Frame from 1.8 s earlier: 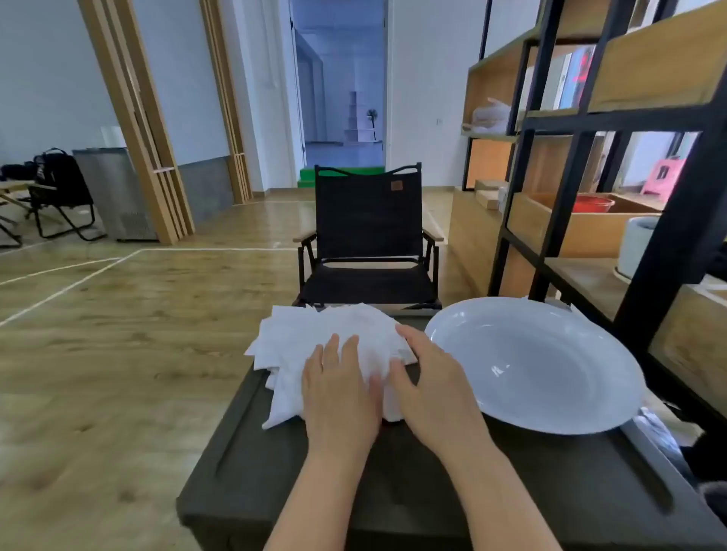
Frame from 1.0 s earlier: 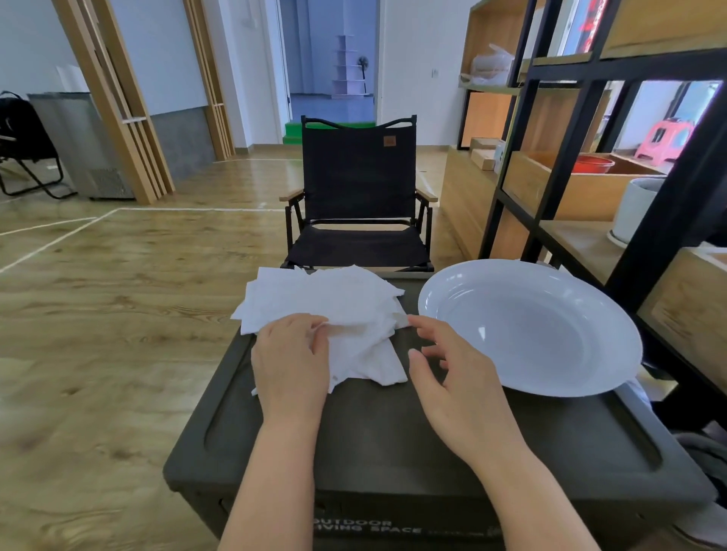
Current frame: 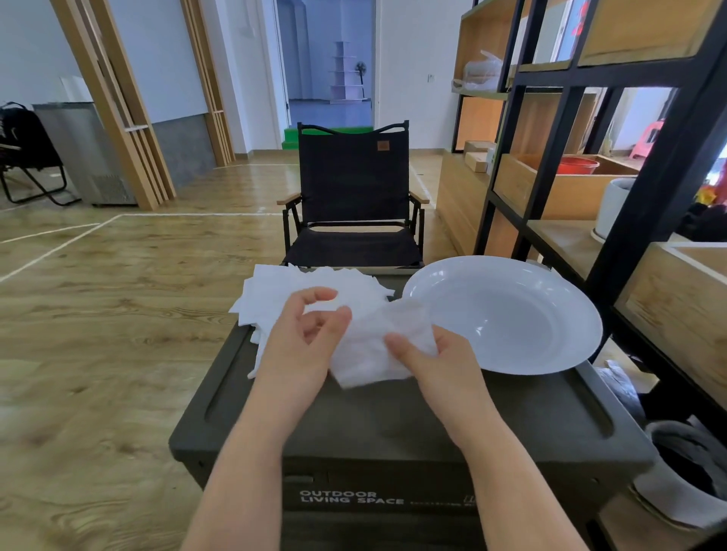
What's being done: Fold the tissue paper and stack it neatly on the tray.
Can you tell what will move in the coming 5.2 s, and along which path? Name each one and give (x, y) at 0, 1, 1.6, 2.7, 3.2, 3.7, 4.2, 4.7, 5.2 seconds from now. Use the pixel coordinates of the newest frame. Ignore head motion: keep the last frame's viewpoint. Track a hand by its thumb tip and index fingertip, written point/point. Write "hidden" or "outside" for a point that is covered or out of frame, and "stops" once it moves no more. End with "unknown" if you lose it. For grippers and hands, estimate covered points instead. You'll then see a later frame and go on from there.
white tissue sheet: (381, 343) (391, 401) (388, 410) (388, 410) hidden hidden hidden hidden hidden
white tissue sheet: hidden (330, 311) (338, 318) (384, 365) (389, 393) (383, 402) (383, 402) (383, 402) hidden
white tissue sheet: hidden hidden hidden hidden hidden (327, 309) (322, 324) (396, 346) (392, 393)
left hand: (346, 309)/(345, 301) (361, 378)/(341, 391) (351, 346)/(344, 336) (362, 337)/(360, 366) (354, 355)/(349, 371) (314, 328)/(299, 322) (304, 313)/(307, 312) (380, 339)/(376, 331) (360, 373)/(341, 396)
right hand: (388, 329)/(387, 326) (427, 373)/(432, 392) (402, 402)/(400, 368) (411, 355)/(412, 368) (427, 373)/(429, 395) (418, 372)/(434, 386) (386, 354)/(391, 338) (411, 330)/(408, 335) (426, 356)/(429, 376)

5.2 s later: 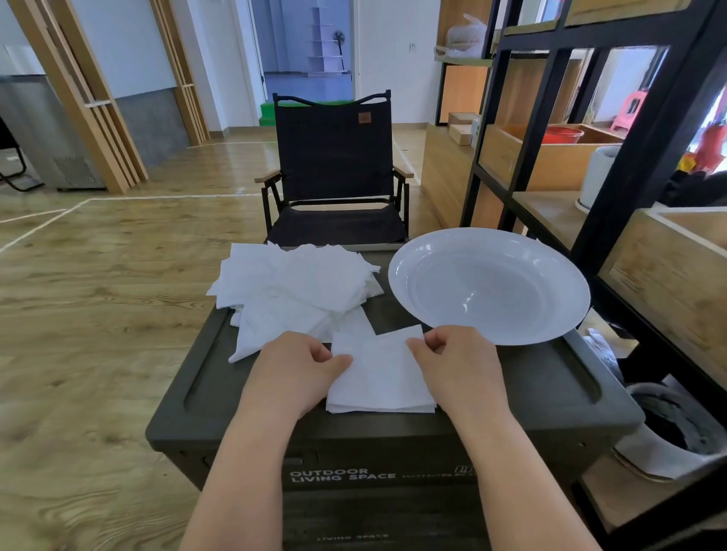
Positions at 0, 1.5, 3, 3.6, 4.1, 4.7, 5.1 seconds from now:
white tissue sheet: hidden (401, 312) (365, 383) stops
white tissue sheet: hidden hidden (305, 295) (333, 303) (366, 342) (366, 337) (373, 353)
left hand: (346, 352)/(327, 376) (376, 311)/(355, 296) (297, 312)/(294, 308) (301, 257)/(318, 279) (285, 249)/(338, 310) (333, 296)/(343, 313) (338, 322)/(329, 341)
right hand: (414, 331)/(417, 352) (422, 288)/(413, 292) (386, 325)/(407, 351) (349, 327)/(373, 270) (380, 325)/(376, 315) (415, 294)/(394, 306) (406, 329)/(409, 349)

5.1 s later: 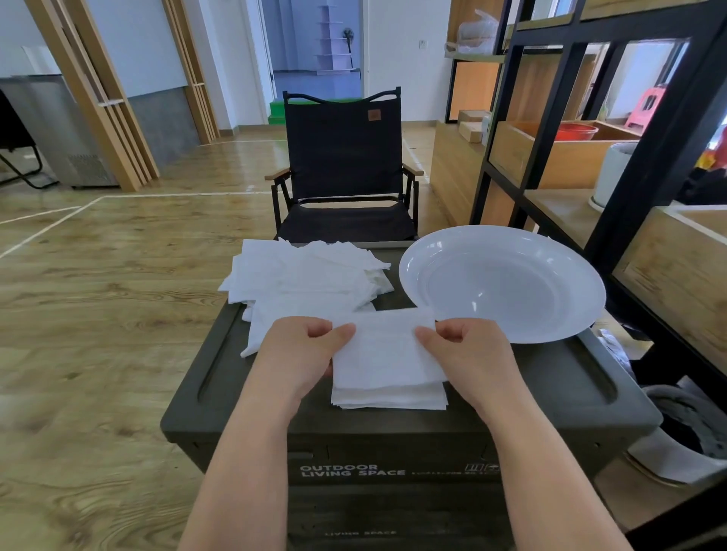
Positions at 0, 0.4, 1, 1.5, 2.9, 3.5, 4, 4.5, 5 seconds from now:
white tissue sheet: (385, 349) (382, 371) (375, 370) (375, 370) (375, 370) hidden hidden hidden hidden
white tissue sheet: hidden hidden (339, 281) (337, 283) (392, 337) (380, 340) (381, 364) (375, 370) (375, 370)
white tissue sheet: hidden hidden hidden hidden hidden hidden hidden (315, 300) (334, 299)
left hand: (349, 318)/(340, 337) (343, 342)/(328, 353) (336, 282)/(335, 263) (317, 263)/(320, 265) (375, 279)/(379, 289) (354, 294)/(357, 300) (347, 339)/(339, 365) (321, 324)/(306, 305) (349, 305)/(348, 311)
right hand: (418, 325)/(420, 345) (417, 350)/(430, 363) (393, 325)/(405, 331) (390, 321)/(401, 321) (408, 314)/(398, 306) (412, 292)/(399, 299) (416, 332)/(420, 341) (418, 307)/(427, 314) (369, 324)/(394, 262)

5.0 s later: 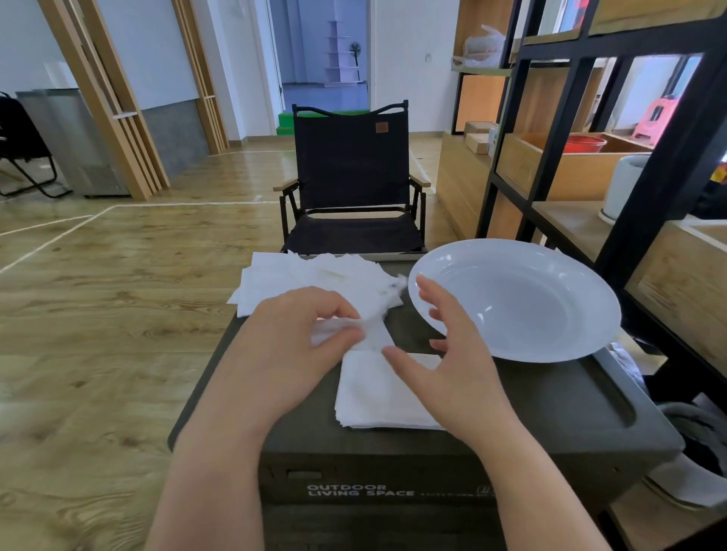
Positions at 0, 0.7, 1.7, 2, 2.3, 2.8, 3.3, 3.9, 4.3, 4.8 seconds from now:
white tissue sheet: (346, 318) (390, 373) (389, 395) (389, 395) (389, 395) (389, 395) hidden hidden hidden hidden
white tissue sheet: hidden hidden (329, 310) (328, 316) (334, 318) (402, 342) (391, 382) (394, 397) stops
white tissue sheet: hidden hidden hidden hidden hidden hidden hidden (329, 307) (330, 305) (388, 342)
left hand: (361, 323)/(360, 330) (359, 346)/(340, 367) (325, 332)/(318, 316) (317, 332)/(313, 318) (312, 313)/(315, 318) (358, 323)/(358, 338) (350, 345)/(341, 355) (332, 329)/(328, 316) (320, 323)/(325, 310) (364, 316)/(370, 293)
right hand: (380, 342)/(407, 279) (423, 349)/(448, 384) (414, 344)/(439, 368) (414, 344)/(435, 368) (396, 345)/(414, 311) (423, 333)/(417, 346) (423, 372)/(448, 397) (416, 344)/(441, 367) (417, 337)/(437, 365) (410, 325)/(410, 308)

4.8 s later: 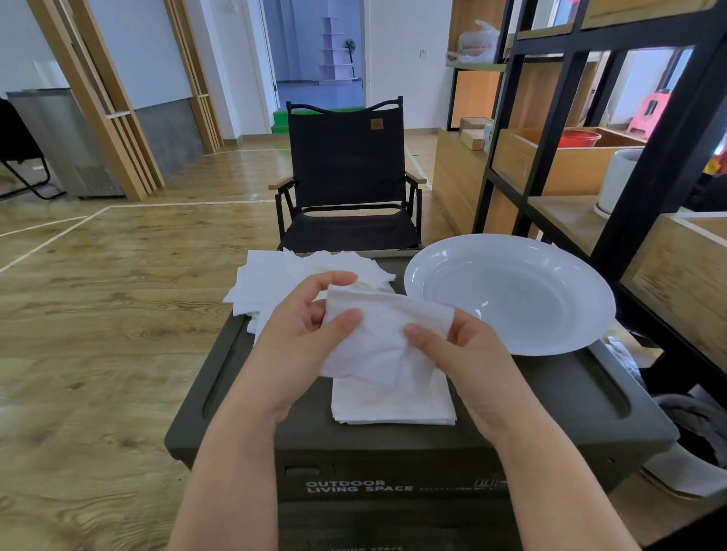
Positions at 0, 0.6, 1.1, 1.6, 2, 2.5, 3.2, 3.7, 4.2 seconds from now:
white tissue sheet: (383, 337) (388, 378) (395, 403) (395, 403) (395, 403) (395, 403) (395, 403) hidden hidden
white tissue sheet: hidden hidden (317, 314) (386, 334) (373, 331) (393, 350) (388, 349) (385, 379) (385, 384)
left hand: (359, 312)/(364, 288) (353, 346)/(342, 360) (327, 316)/(321, 290) (377, 299)/(387, 302) (340, 288)/(348, 289) (370, 315)/(370, 283) (357, 307)/(354, 314) (356, 345)/(337, 363) (353, 356)/(329, 375)
right hand: (405, 320)/(406, 304) (425, 348)/(434, 365) (381, 366)/(380, 333) (405, 331)/(403, 306) (397, 344)/(391, 335) (418, 314)/(437, 261) (424, 317)/(415, 316) (415, 337)/(428, 325) (423, 346)/(436, 353)

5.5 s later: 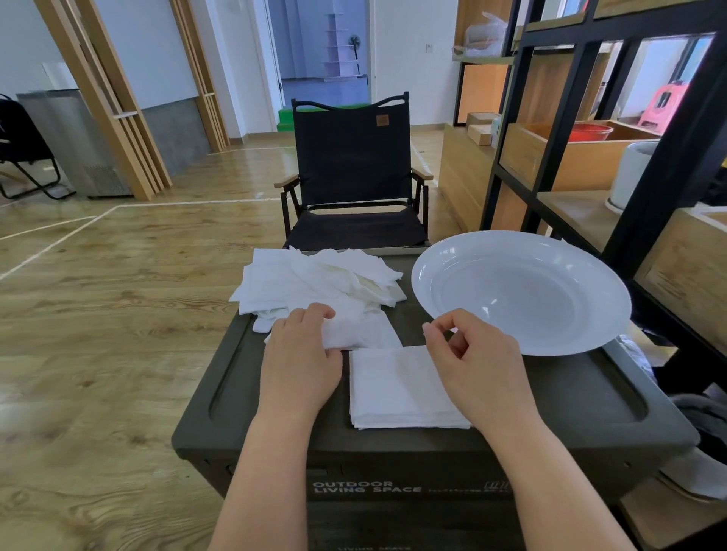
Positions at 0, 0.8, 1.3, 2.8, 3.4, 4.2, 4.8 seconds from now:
white tissue sheet: (335, 324) (334, 308) (397, 328) (407, 402) (407, 402) hidden hidden
white tissue sheet: hidden hidden hidden (358, 324) (401, 359) (405, 382) (406, 383)
white tissue sheet: hidden hidden hidden hidden (316, 320) (316, 320) (326, 307)
left hand: (327, 340)/(330, 309) (318, 279)/(329, 294) (354, 290)/(359, 308) (356, 286)/(365, 298) (364, 326)/(359, 326) (359, 345)/(344, 349) (307, 313)/(312, 311)
right hand: (427, 322)/(429, 335) (399, 328)/(411, 295) (425, 322)/(418, 335) (400, 321)/(424, 276) (436, 331)/(470, 369) (436, 370)/(464, 384) (433, 332)/(456, 350)

